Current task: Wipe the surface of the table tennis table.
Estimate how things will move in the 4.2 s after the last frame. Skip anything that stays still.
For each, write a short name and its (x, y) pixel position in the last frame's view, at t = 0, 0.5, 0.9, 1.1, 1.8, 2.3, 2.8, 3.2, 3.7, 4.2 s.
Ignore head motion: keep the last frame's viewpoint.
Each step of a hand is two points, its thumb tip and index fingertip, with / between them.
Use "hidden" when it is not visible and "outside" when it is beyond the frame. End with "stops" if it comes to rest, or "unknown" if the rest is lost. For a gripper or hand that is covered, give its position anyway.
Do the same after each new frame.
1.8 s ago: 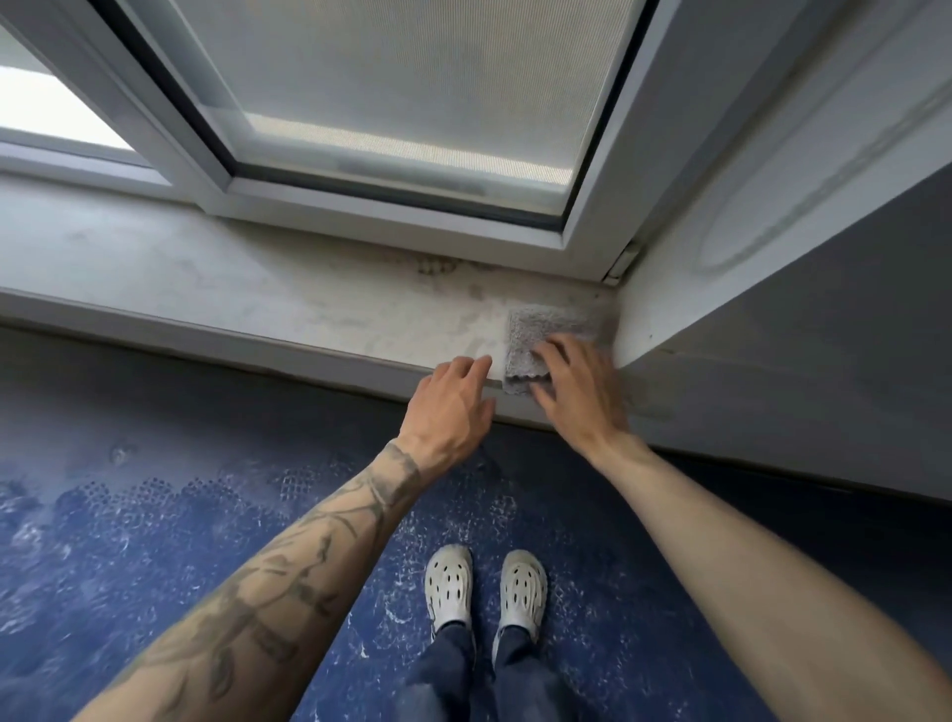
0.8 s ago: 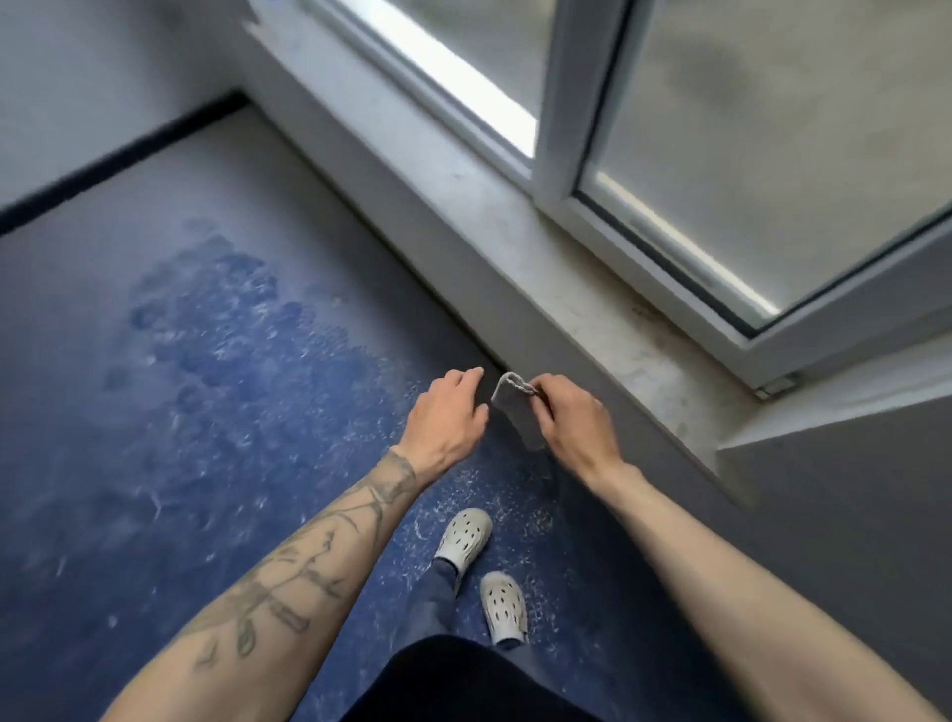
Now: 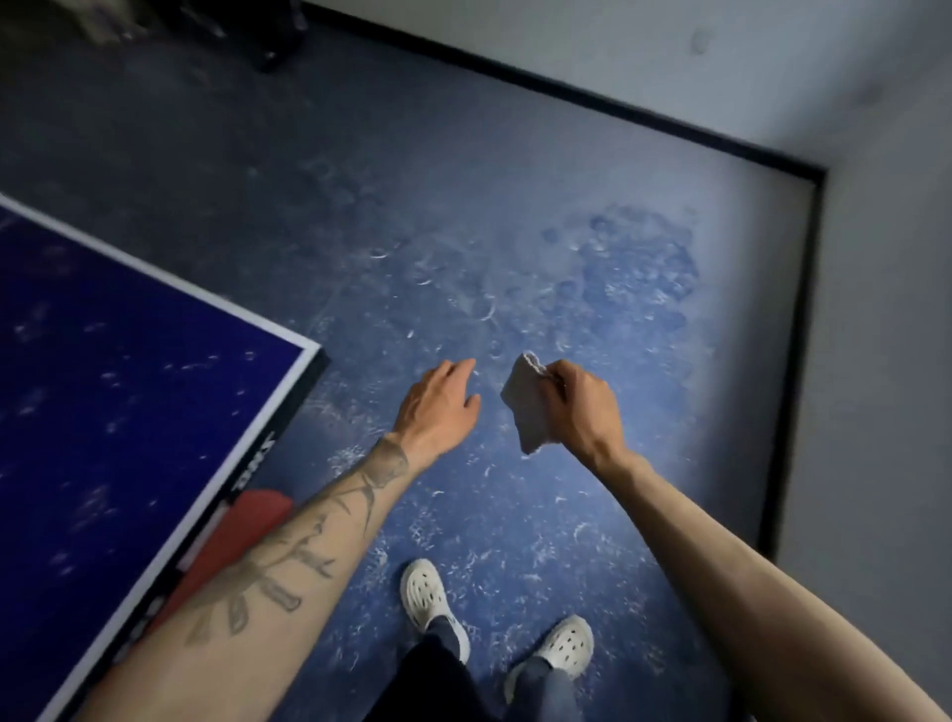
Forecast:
light gray rag: (528, 403) (223, 335) (96, 306) (64, 286) (18, 277) (41, 282) (41, 258) (28, 254) outside outside
left hand: (474, 392)/(466, 355) (187, 374)/(167, 346) (70, 365)/(39, 346) (36, 358)/(5, 342) outside (4, 338)/outside (13, 338)/outside stops
right hand: (539, 371)/(544, 394) (239, 304)/(245, 319) (112, 273)/(117, 284) (79, 254)/(90, 268) (5, 240)/(13, 245) (26, 274)/(24, 270) (22, 265)/(18, 243) (10, 260)/(6, 237) outside outside

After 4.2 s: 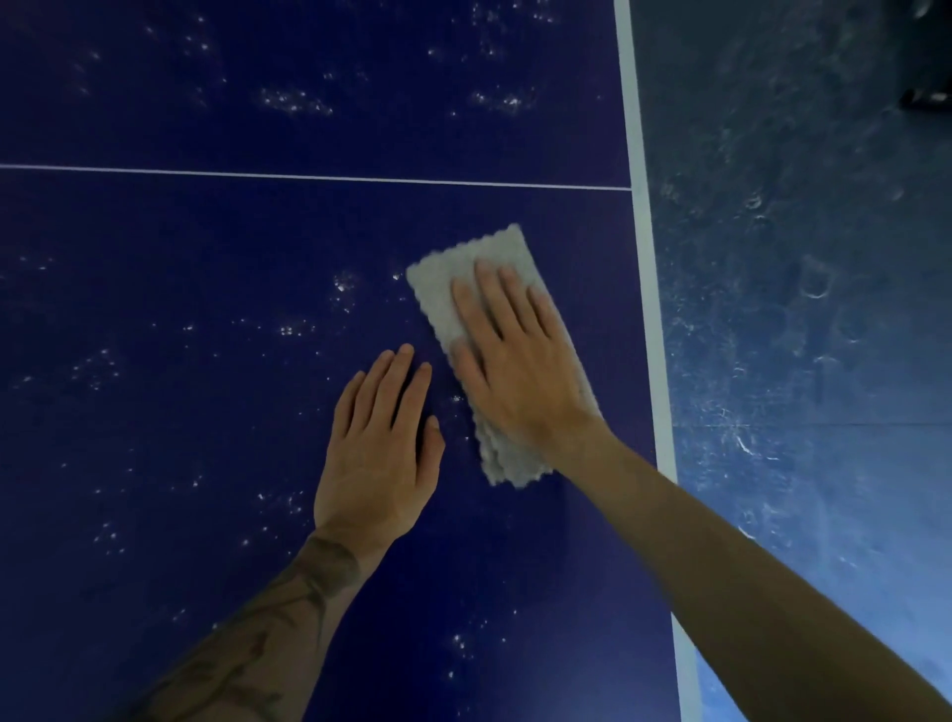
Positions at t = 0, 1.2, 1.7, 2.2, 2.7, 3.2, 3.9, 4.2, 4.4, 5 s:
light gray rag: (503, 351) (513, 364) (471, 383) (469, 428) (522, 466) (587, 390) (474, 460) (558, 439) (496, 540) (599, 568)
left hand: (424, 414)/(412, 365) (397, 437)/(379, 391) (364, 493)/(345, 441) (363, 494)/(343, 440) (363, 493)/(345, 437) (360, 492)/(341, 439) (360, 494)/(341, 439) (361, 493)/(343, 440) (357, 506)/(342, 449) (342, 633)/(325, 566)
right hand: (463, 334)/(473, 274) (469, 335)/(488, 277) (423, 367)/(433, 305) (424, 419)/(428, 354) (477, 450)/(482, 384) (546, 359)/(571, 304) (429, 448)/(439, 381) (520, 406)/(554, 349) (451, 527)/(457, 457) (561, 534)/(589, 468)

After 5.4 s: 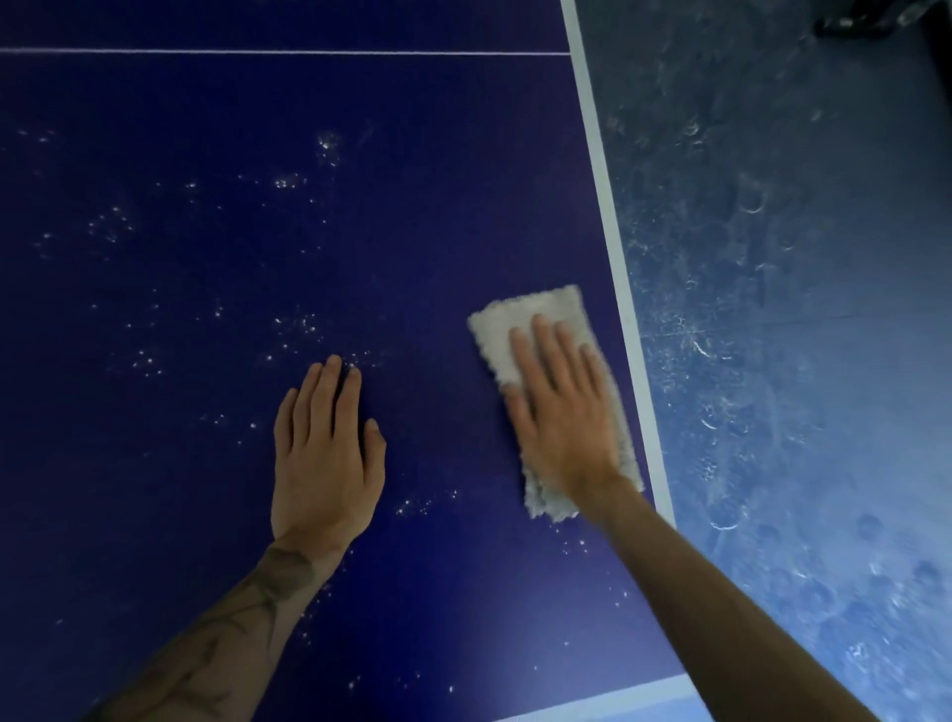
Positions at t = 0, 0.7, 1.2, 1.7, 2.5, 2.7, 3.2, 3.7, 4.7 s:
light gray rag: (555, 399) (544, 408) (498, 491) (510, 539) (580, 587) (548, 631) (527, 627) (458, 657) (444, 532)
left hand: (362, 419)/(341, 374) (362, 425)/(342, 377) (352, 524)/(330, 472) (353, 525)/(328, 473) (353, 524)/(331, 476) (354, 525)/(332, 474) (351, 524)/(331, 474) (243, 533)/(231, 475) (182, 517)/(174, 463)
right hand: (514, 381)/(522, 327) (501, 387)/(522, 331) (454, 486)/(457, 421) (467, 533)/(471, 468) (543, 552)/(576, 494) (506, 615)/(519, 549) (480, 612)/(496, 545) (414, 628)/(440, 559) (409, 499)/(449, 448)

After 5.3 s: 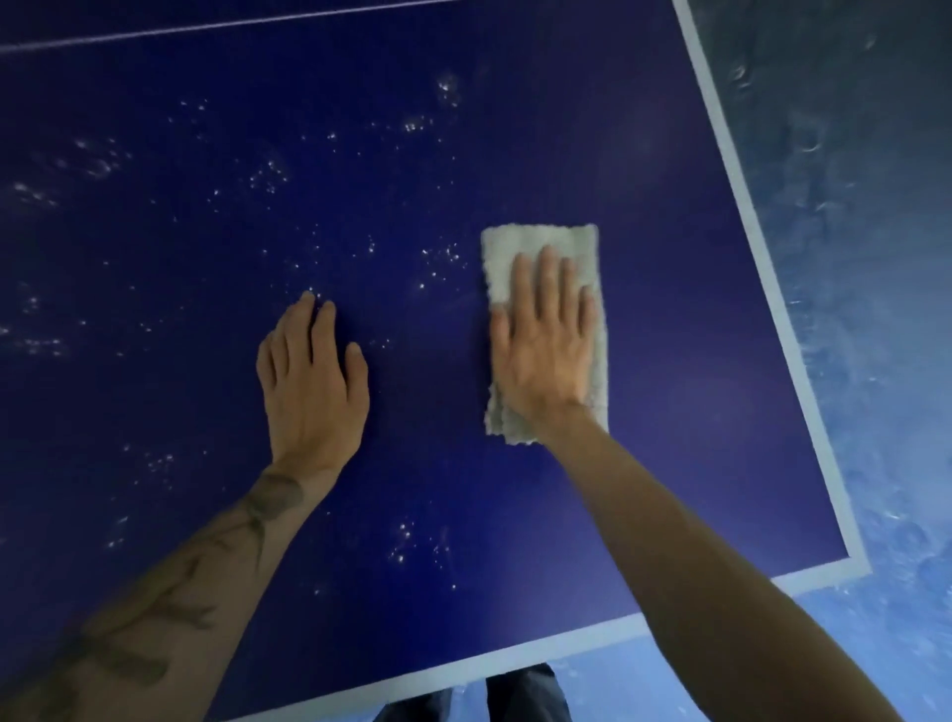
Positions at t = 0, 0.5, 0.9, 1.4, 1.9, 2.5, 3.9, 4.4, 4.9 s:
light gray rag: (546, 332) (489, 268) (498, 226) (441, 222) (419, 219) (479, 119) (439, 149) (410, 151) (357, 122)
left hand: (344, 346)/(320, 308) (338, 323)/(312, 287) (337, 325)/(309, 288) (339, 326)/(310, 289) (340, 326)/(310, 288) (340, 326)/(311, 291) (340, 326)/(314, 291) (258, 332)/(230, 296) (262, 334)/(234, 296)
right hand: (506, 304)/(534, 253) (447, 248)/(464, 196) (456, 203)/(480, 153) (395, 209)/(406, 157) (376, 216)/(374, 164) (436, 101)/(451, 53) (399, 125)/(420, 77) (366, 126)/(392, 78) (305, 101)/(326, 53)

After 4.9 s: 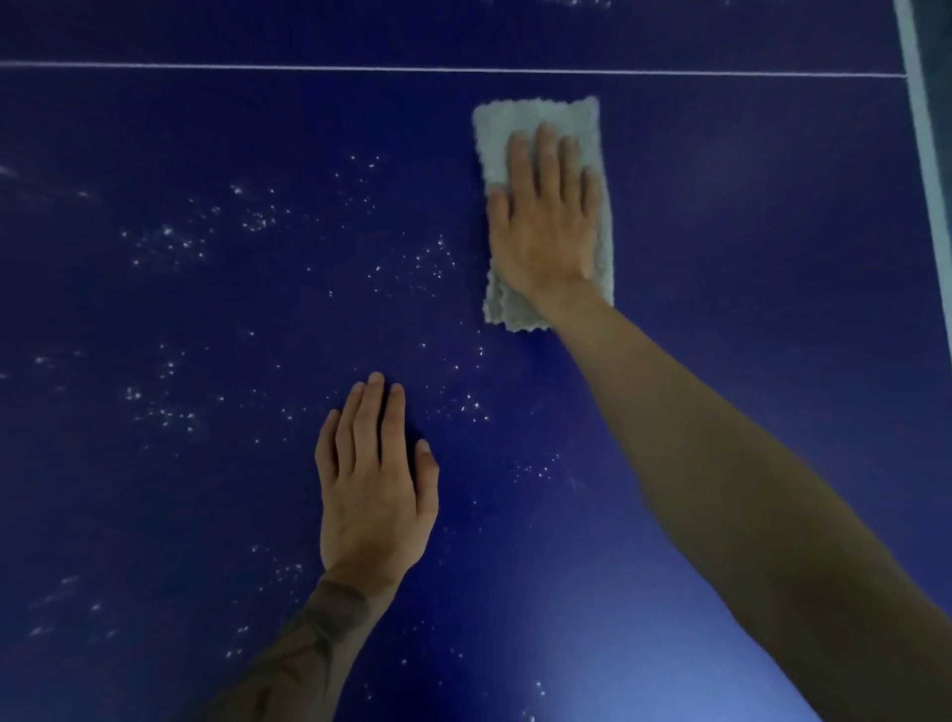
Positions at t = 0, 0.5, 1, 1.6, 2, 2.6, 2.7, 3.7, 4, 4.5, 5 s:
light gray rag: (544, 211) (514, 285) (507, 365) (573, 426) (523, 470) (601, 479) (606, 444) (592, 511) (609, 605) (641, 673) (628, 707)
left hand: (410, 440)/(382, 390) (410, 440)/(381, 391) (409, 442)/(380, 389) (407, 440)/(381, 388) (405, 440)/(381, 389) (396, 453)/(381, 400) (387, 486)/(370, 431) (376, 575)/(356, 514) (377, 578)/(357, 517) (367, 636)/(343, 566) (356, 664)/(338, 596)
right hand: (498, 185)/(527, 129) (463, 270)/(476, 210) (459, 361)/(466, 295) (524, 414)/(530, 349) (476, 465)/(480, 397) (556, 455)/(571, 391) (567, 414)/(600, 357) (549, 478)/(580, 415) (564, 584)/(570, 516) (591, 646)/(602, 574) (581, 676)/(598, 602)

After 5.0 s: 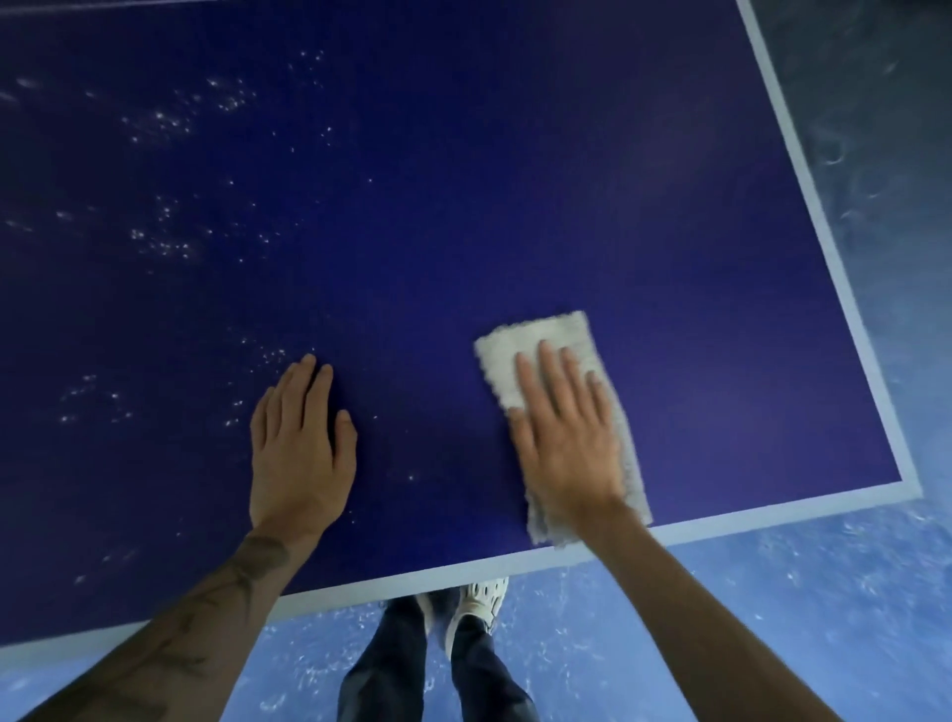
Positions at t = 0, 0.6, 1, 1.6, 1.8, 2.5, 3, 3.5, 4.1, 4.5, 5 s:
light gray rag: (564, 427) (471, 412) (406, 405) (368, 299) (339, 335) (350, 212) (317, 157) (283, 115) (279, 102) (247, 115) (247, 124)
left hand: (336, 413)/(318, 371) (283, 401)/(275, 356) (207, 331)/(201, 295) (210, 333)/(205, 296) (211, 332)/(205, 295) (203, 214)/(184, 181) (196, 198)/(182, 172) (200, 201)/(183, 175) (203, 205)/(187, 178) (201, 204)/(185, 177) (188, 195)/(175, 170)
right hand: (522, 408)/(531, 354) (434, 381)/(464, 334) (369, 376)/(395, 327) (330, 272)/(360, 227) (299, 323)/(309, 271) (308, 188)/(330, 144) (273, 139)/(289, 94) (238, 102)/(246, 59) (235, 99)/(229, 57) (201, 113)/(197, 72) (204, 119)/(204, 75)

